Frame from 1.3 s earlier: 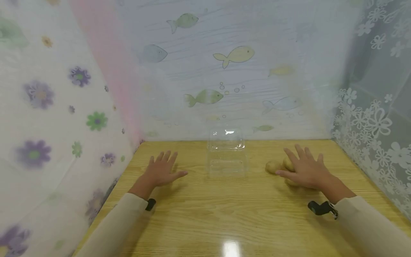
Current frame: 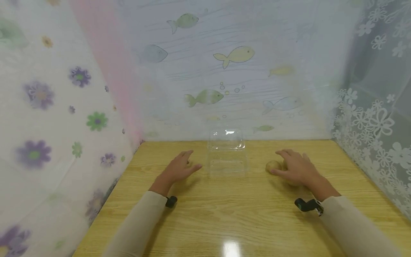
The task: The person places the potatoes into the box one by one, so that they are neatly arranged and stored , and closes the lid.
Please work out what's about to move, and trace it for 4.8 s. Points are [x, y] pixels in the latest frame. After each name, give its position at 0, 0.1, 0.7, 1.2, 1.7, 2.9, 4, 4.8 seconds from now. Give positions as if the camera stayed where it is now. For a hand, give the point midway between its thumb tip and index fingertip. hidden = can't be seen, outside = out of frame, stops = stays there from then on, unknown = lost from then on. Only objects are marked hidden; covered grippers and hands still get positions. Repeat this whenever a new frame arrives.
clear plastic clamshell box: [227, 153] [227, 153] [227, 153] [227, 153] [227, 155] [228, 159] [229, 165] [229, 169]
left hand: [195, 157] [197, 157] [203, 155] [206, 154] [206, 156] [207, 162] [207, 169] [207, 174]

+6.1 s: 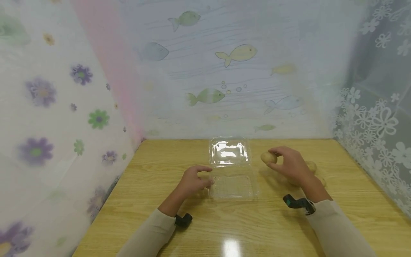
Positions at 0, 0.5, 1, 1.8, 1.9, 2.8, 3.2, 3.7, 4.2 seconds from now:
small yellow potato: [268, 158] [262, 155] [256, 154] [246, 157] [246, 158] [235, 164] [232, 167] [231, 169] [229, 171]
right hand: [266, 158] [260, 156] [253, 155] [243, 158] [243, 158] [233, 166] [230, 167] [228, 170] [226, 173]

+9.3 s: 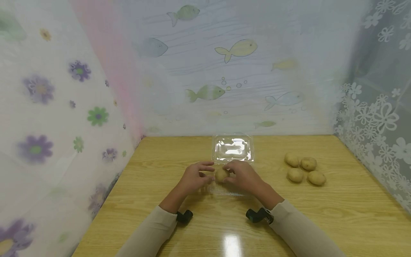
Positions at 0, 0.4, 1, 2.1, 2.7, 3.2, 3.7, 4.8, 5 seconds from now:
right hand: [221, 175] [221, 174] [223, 169] [233, 160] [237, 157] [240, 155] [243, 154] [250, 150] [252, 150]

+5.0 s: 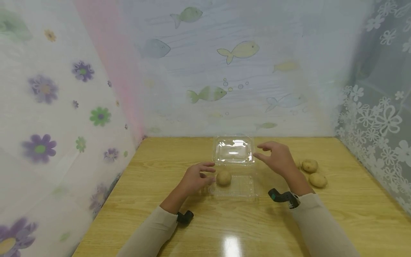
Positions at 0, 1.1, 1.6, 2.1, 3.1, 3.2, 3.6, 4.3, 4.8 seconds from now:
right hand: [254, 151] [263, 149] [266, 150] [269, 151] [279, 151] [280, 151] [283, 152] [287, 155] [287, 156]

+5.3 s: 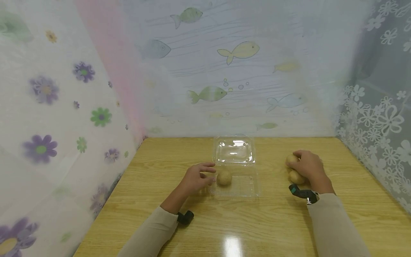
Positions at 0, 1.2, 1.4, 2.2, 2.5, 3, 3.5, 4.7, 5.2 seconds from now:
small yellow potato: [293, 161] [293, 161] [293, 161] [293, 159] [292, 158] [291, 156] [291, 155] [287, 154] [285, 153]
right hand: [289, 157] [289, 157] [289, 157] [288, 155] [288, 154] [287, 153] [286, 152] [283, 152] [280, 151]

